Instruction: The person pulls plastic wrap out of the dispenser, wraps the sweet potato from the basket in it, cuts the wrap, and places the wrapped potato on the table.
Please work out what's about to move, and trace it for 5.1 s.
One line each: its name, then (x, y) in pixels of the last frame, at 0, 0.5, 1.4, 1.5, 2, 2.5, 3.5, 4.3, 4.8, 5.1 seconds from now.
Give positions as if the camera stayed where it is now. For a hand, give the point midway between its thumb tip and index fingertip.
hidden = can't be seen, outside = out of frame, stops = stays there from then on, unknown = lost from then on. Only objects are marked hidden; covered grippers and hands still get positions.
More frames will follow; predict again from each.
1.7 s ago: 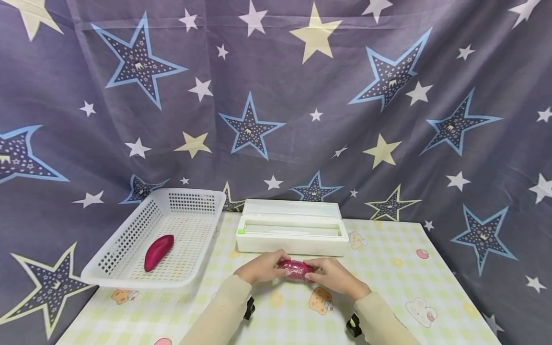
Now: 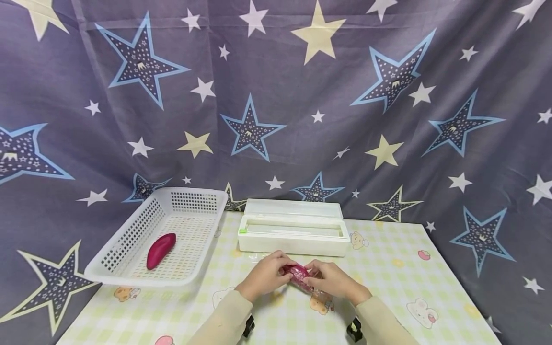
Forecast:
left hand: (288, 268) (288, 270) (287, 271) (287, 271) (287, 271) (287, 272) (288, 274) (282, 265) (282, 276) (281, 280)
right hand: (296, 273) (295, 280) (299, 291) (298, 291) (287, 300) (289, 292) (290, 289) (289, 276) (290, 276) (291, 285)

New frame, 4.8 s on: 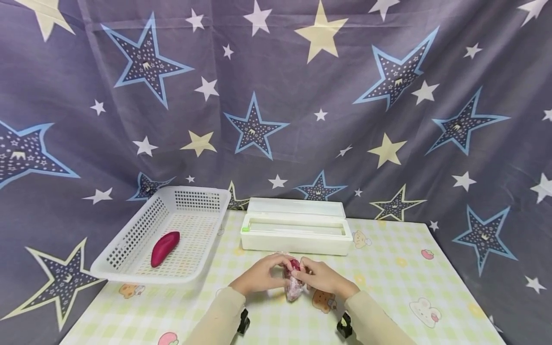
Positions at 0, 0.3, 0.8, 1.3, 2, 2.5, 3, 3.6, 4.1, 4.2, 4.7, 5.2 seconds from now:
right hand: (292, 274) (293, 284) (291, 280) (292, 279) (311, 265) (305, 262) (299, 272) (304, 279) (308, 290) (307, 292) (301, 289) (300, 281)

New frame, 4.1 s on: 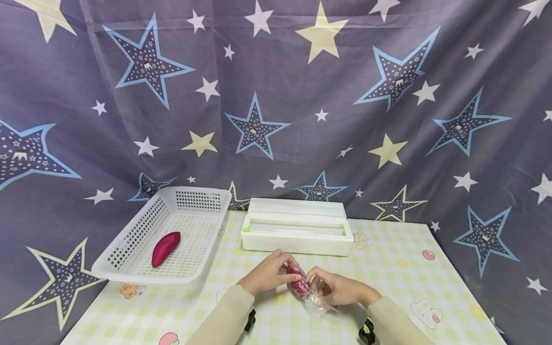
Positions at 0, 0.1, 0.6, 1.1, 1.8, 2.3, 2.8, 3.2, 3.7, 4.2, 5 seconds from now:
left hand: (291, 271) (292, 270) (292, 271) (290, 273) (290, 273) (289, 269) (289, 268) (289, 268) (289, 282) (289, 275) (291, 271)
right hand: (309, 291) (308, 293) (302, 290) (300, 281) (298, 281) (298, 282) (294, 278) stops

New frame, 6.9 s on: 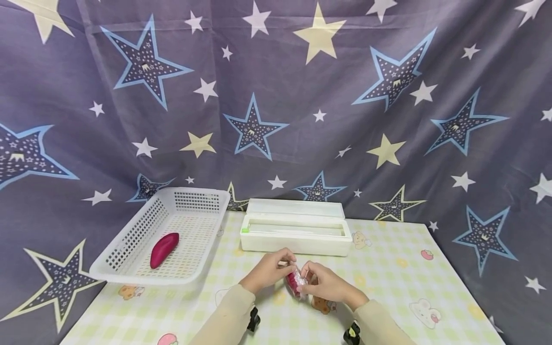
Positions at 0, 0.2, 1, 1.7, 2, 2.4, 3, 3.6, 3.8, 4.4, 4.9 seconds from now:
purple sweet potato in plastic wrap: (296, 282) (296, 281) (297, 279) (297, 274) (295, 272) (299, 272) (303, 270) (315, 271) (326, 269) (353, 267) (375, 266)
left hand: (289, 264) (285, 265) (280, 277) (285, 273) (284, 271) (288, 273) (288, 268) (300, 269) (304, 267) (328, 266) (350, 271)
right hand: (294, 281) (295, 280) (297, 278) (296, 273) (297, 268) (297, 269) (299, 267) (313, 265) (322, 264) (351, 265) (374, 263)

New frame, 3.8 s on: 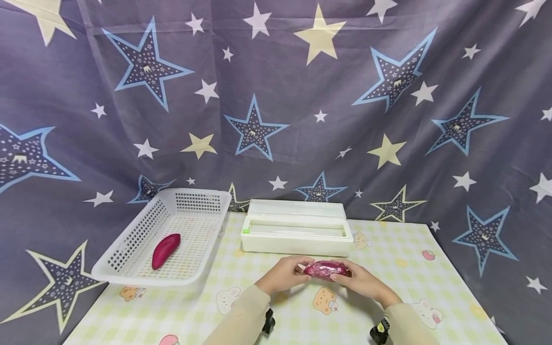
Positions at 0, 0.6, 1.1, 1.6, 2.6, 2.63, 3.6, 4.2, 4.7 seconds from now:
purple sweet potato in plastic wrap: (327, 269) (354, 267) (375, 266) (381, 266) (378, 268) (378, 268) (368, 271) stops
left hand: (306, 268) (329, 267) (352, 271) (356, 274) (354, 273) (353, 273) (319, 250) (280, 227) (257, 223)
right hand: (323, 265) (353, 265) (375, 263) (379, 263) (382, 261) (383, 261) (369, 249) (343, 236) (334, 230)

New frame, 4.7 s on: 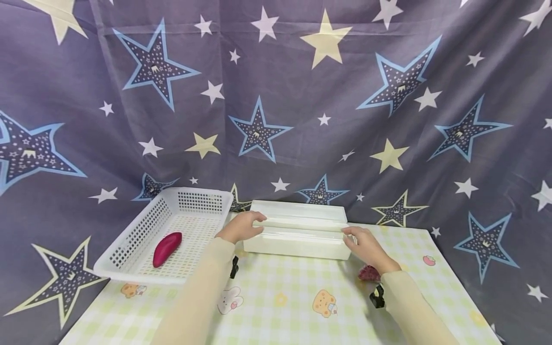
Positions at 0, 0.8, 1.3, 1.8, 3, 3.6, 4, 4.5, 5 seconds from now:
clear plastic wrap sheet: (300, 233) (300, 233) (300, 232) (300, 231) (302, 229) (301, 228) (302, 226) (303, 223) (303, 221)
left hand: (259, 223) (255, 231) (255, 229) (255, 227) (254, 225) (254, 223) (254, 219) (254, 214) (252, 212)
right hand: (335, 232) (329, 236) (332, 236) (334, 234) (337, 230) (335, 234) (338, 229) (339, 224) (343, 220)

